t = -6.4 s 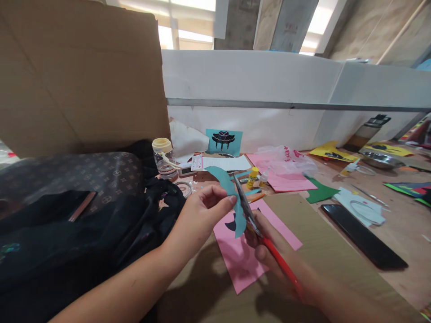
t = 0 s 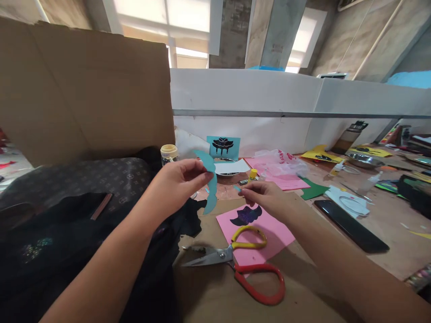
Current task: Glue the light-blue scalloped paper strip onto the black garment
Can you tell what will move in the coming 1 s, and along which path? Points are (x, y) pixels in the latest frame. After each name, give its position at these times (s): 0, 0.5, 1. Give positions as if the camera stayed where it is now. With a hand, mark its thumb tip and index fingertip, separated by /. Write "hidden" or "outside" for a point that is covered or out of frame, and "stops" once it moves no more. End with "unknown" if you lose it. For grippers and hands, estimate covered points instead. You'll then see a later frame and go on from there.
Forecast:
light-blue scalloped paper strip: (212, 181) (201, 173) (201, 172)
left hand: (215, 174)/(212, 181) (202, 170)/(202, 177) (203, 169)/(204, 174)
right hand: (239, 190)/(240, 197) (212, 187)/(215, 184) unknown

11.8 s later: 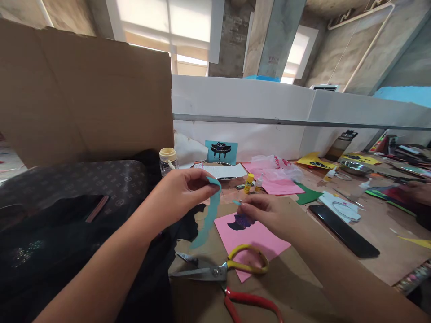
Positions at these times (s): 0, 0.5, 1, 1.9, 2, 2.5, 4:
light-blue scalloped paper strip: (213, 209) (199, 199) (196, 196) (240, 222) (240, 219) (231, 239) (209, 245)
pink sheet with black roof cutout: (249, 238) (249, 238) (249, 238) (249, 238) (249, 238) (249, 238) (279, 221)
small light-blue paper snippet: (236, 203) hidden hidden hidden hidden (213, 194) (213, 194)
left hand: (218, 188)/(219, 191) (204, 176)/(205, 178) (203, 174)/(204, 177) (240, 219)/(237, 209) (234, 230)/(230, 219) (207, 229)/(211, 229) (200, 226)/(198, 232)
right hand: (238, 206)/(238, 215) (211, 190)/(214, 188) unknown

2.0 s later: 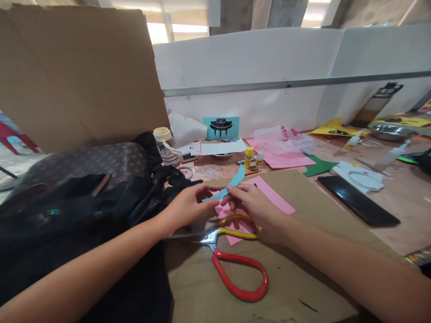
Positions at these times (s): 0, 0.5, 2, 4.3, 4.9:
light-blue scalloped paper strip: (228, 188) (220, 208) (201, 214) (209, 215) (210, 218)
pink sheet with black roof cutout: (255, 205) (255, 205) (281, 194) (284, 192) (284, 192)
left hand: (221, 199)/(221, 190) (199, 200)/(203, 200) (193, 198)/(193, 203) (203, 212)/(201, 218) (199, 205)/(194, 205)
right hand: (224, 187)/(223, 202) (221, 212)/(215, 205) (272, 200)/(263, 183) unknown

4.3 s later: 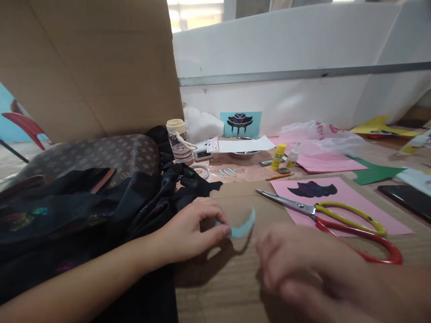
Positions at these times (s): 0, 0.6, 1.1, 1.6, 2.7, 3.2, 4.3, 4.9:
light-blue scalloped paper strip: (238, 231) (238, 235) (262, 238) stops
black fabric scrap: (199, 186) (199, 186) (199, 186) (199, 186) (199, 186) (199, 186) (238, 169) (252, 175)
left hand: (230, 226)/(226, 234) (223, 214)/(215, 213) (180, 203)/(183, 198) (176, 188)/(176, 180) unknown

